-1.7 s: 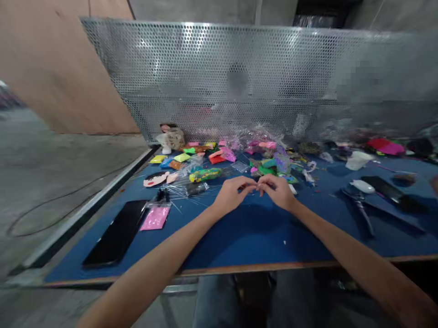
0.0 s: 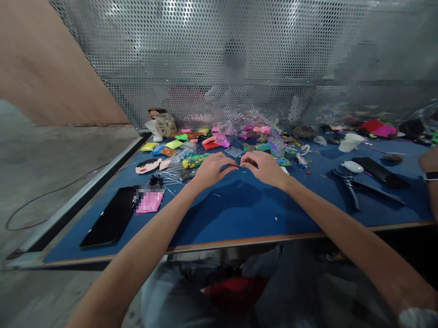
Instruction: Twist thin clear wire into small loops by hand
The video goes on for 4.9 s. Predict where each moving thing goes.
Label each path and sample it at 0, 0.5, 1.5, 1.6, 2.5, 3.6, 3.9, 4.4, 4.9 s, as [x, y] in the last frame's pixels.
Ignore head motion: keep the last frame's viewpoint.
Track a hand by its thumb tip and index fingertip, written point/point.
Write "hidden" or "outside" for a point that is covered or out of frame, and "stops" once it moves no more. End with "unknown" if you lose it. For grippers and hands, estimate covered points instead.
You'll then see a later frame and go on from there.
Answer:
thin clear wire: [240, 168] [239, 169] [234, 180] [234, 179] [235, 174] [238, 160] [240, 163] [236, 179] [235, 179]
left hand: [238, 169]/[238, 166] [238, 170]/[237, 167] [235, 168]/[233, 166] [235, 168]/[236, 165] [234, 164]/[235, 160] [232, 163]/[235, 159] [237, 165]/[239, 165] [235, 181]/[234, 176] [233, 180]/[232, 177]
right hand: [242, 165]/[242, 166] [241, 166]/[241, 169] [239, 164]/[238, 166] [239, 164]/[239, 165] [242, 169]/[241, 175] [243, 162]/[242, 164] [243, 161]/[244, 163] [240, 178]/[237, 178] [237, 178]/[235, 180]

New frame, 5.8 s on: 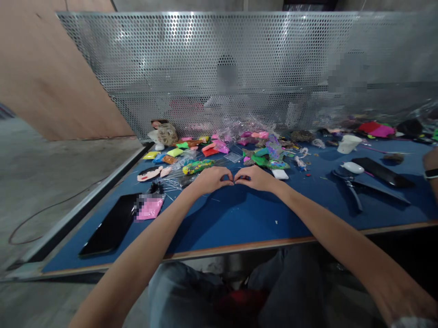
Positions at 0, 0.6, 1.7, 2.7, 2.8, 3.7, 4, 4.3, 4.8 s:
left hand: [232, 184]/[231, 181] [232, 182]/[232, 181] [232, 185]/[231, 182] [234, 176]/[234, 174] [234, 176]/[234, 175] [235, 190]/[239, 191] [235, 192]/[239, 191] [235, 192]/[238, 192] [234, 191]/[235, 191]
right hand: [237, 182]/[234, 184] [236, 181]/[234, 182] [236, 184]/[235, 186] [237, 174]/[238, 174] [238, 175]/[239, 175] [242, 185]/[242, 187] stops

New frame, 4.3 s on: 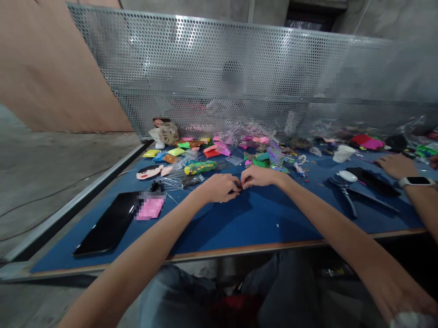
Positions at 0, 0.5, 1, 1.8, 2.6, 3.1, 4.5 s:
thin clear wire: [241, 190] [240, 190] [243, 190] [243, 188] [240, 175] [242, 176] [241, 187]
left hand: [238, 194]/[241, 194] [237, 193]/[238, 193] [235, 193]/[240, 193] [235, 191]/[241, 191] [237, 171]/[238, 172] [237, 172]/[239, 179] [238, 180]/[238, 180]
right hand: [245, 188]/[244, 189] [242, 192]/[246, 189] [244, 193]/[245, 183] [245, 189]/[244, 189] [243, 171]/[241, 172] [245, 170]/[240, 168] [243, 178]/[244, 181]

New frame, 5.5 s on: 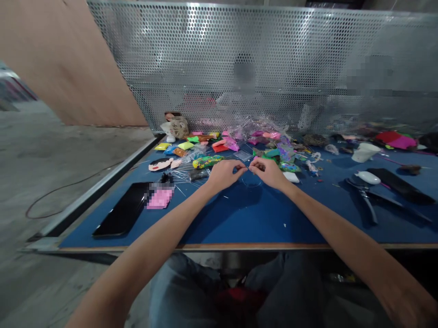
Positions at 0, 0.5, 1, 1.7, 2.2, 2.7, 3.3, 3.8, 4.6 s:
thin clear wire: [250, 178] [252, 186] [252, 186] [252, 186] [248, 189] [249, 175] [249, 178] stops
left hand: [246, 169]/[245, 170] [230, 169]/[228, 168] [246, 180]/[242, 171] [250, 180]/[251, 179] [248, 180]/[247, 179] [246, 167]/[245, 171] [250, 169]/[248, 173] [247, 171]/[247, 173] [249, 177]/[249, 179]
right hand: [251, 169]/[251, 171] [253, 171]/[260, 177] [263, 165]/[267, 163] [267, 154]/[266, 162] [259, 163]/[258, 155] [252, 168]/[251, 169] [252, 170]/[250, 171] [251, 171]/[250, 172] [252, 177]/[252, 179]

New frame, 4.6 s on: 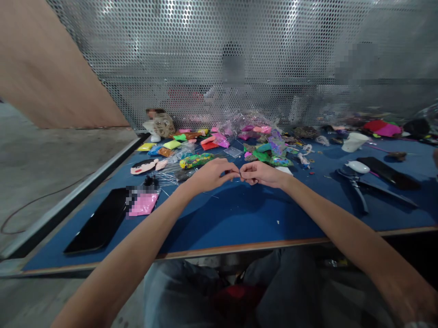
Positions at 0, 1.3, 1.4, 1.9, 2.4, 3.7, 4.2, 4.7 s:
left hand: [238, 176]/[239, 178] [237, 161]/[237, 169] [236, 160]/[236, 169] [239, 160]/[237, 167] [238, 164]/[237, 171] [236, 164]/[237, 164] [237, 164]/[240, 164] [237, 165]/[238, 170]
right hand: [241, 176]/[242, 178] [241, 162]/[240, 165] [240, 163]/[240, 163] [242, 164]/[237, 162] [241, 164]/[237, 166] [244, 163]/[243, 170] [245, 161]/[241, 164] [241, 165]/[240, 166]

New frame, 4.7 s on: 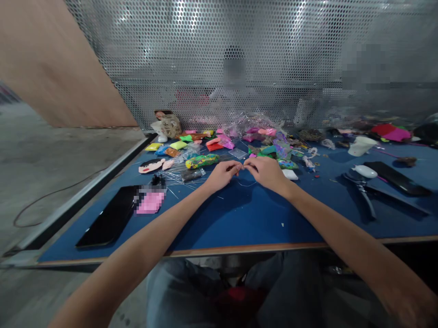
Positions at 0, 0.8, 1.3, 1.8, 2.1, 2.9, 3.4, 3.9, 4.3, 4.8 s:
thin clear wire: [246, 176] [245, 174] [246, 174] [245, 176] [247, 177] [245, 166] [240, 166] [243, 172] stops
left hand: [243, 167]/[243, 171] [241, 167]/[242, 167] [239, 167]/[243, 169] [239, 169]/[241, 175] [239, 170]/[241, 177] [234, 162]/[235, 163] [236, 166]/[238, 164] [240, 172]/[242, 170] stops
right hand: [246, 167]/[245, 167] [249, 166]/[247, 168] [247, 166]/[245, 168] [249, 166]/[245, 166] [245, 166]/[244, 167] [260, 150]/[260, 149] [246, 165]/[243, 170] [246, 171]/[244, 176] stops

